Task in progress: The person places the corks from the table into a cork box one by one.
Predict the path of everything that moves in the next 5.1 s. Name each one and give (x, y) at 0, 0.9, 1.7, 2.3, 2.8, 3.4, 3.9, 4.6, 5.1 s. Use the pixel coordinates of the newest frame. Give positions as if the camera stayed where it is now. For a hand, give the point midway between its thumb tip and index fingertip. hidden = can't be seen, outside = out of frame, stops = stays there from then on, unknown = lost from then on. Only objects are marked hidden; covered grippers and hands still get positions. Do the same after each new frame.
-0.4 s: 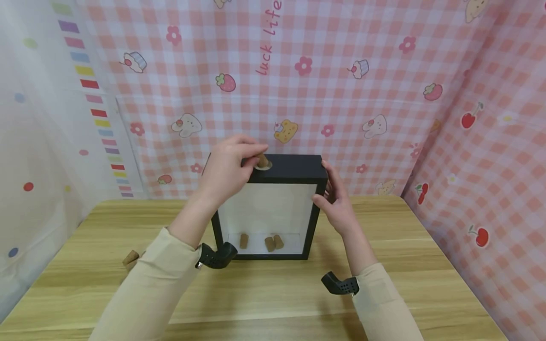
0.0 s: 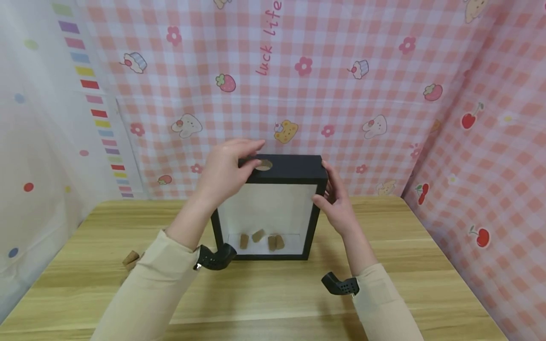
left hand: (263, 153) (213, 168) (166, 201) (143, 228) (138, 241) (138, 247) (142, 248) (134, 251) (130, 248)

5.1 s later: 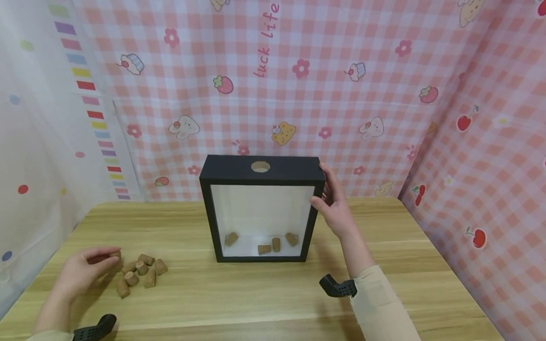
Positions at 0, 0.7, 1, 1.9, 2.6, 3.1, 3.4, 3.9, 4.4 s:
brown cork: (118, 259) (130, 240) (144, 231) (193, 199) (234, 168) (257, 160) (260, 160) (254, 241) (254, 241)
left hand: (126, 251) (137, 232) (150, 224) (195, 194) (237, 163) (260, 155) (264, 156) (264, 159) (250, 168)

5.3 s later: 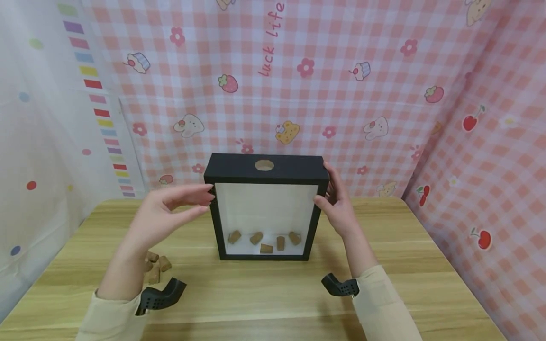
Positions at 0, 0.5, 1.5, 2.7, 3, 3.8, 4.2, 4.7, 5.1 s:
brown cork: hidden (127, 285) (127, 285) (127, 284) (127, 286) (123, 285) (126, 269) (147, 252) (173, 243)
left hand: (211, 196) (182, 218) (135, 257) (133, 275) (133, 278) (127, 279) (130, 261) (149, 245) (175, 237)

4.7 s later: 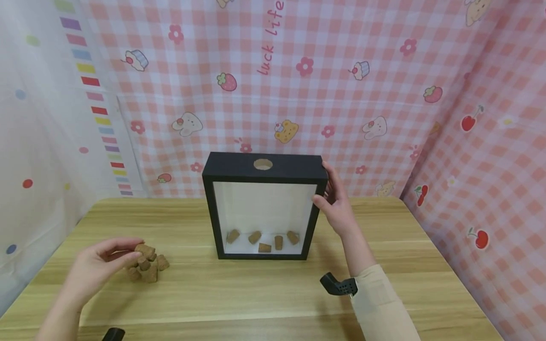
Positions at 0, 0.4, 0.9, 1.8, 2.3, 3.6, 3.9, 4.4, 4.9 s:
brown cork: (145, 251) (171, 242) (198, 220) (234, 166) (260, 159) (289, 246) stops
left hand: (147, 243) (173, 236) (198, 214) (231, 162) (259, 154) (254, 159) (232, 163) (184, 183) (160, 214)

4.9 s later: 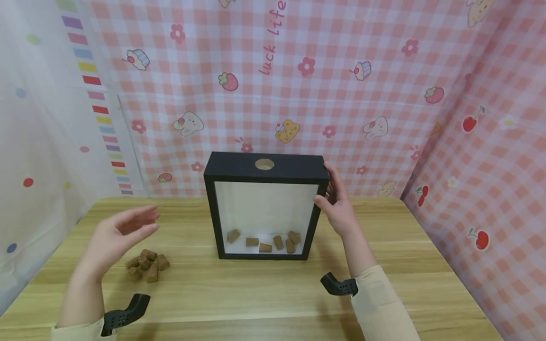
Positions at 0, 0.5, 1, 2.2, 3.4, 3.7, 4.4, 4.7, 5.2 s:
brown cork: (135, 274) (135, 274) (135, 274) (135, 274) (151, 247) (162, 233) (200, 201) (217, 184) (252, 164)
left hand: (161, 213) (144, 241) (141, 259) (143, 268) (156, 239) (166, 228) (201, 198) (218, 181) (251, 162)

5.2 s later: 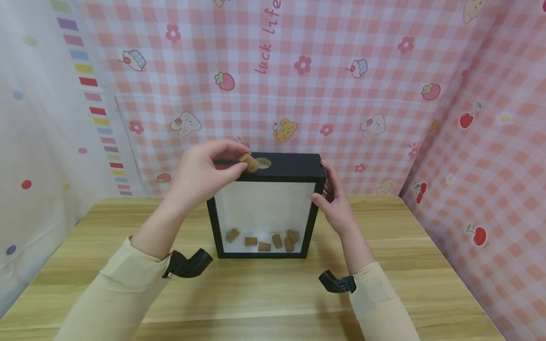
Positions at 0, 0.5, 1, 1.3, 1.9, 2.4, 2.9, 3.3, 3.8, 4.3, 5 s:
brown cork: (249, 163) (261, 156) (283, 240) stops
left hand: (247, 161) (260, 151) (263, 156) (259, 159) (243, 169) (220, 195) (183, 221) (150, 236) (135, 246) (141, 253) (142, 257)

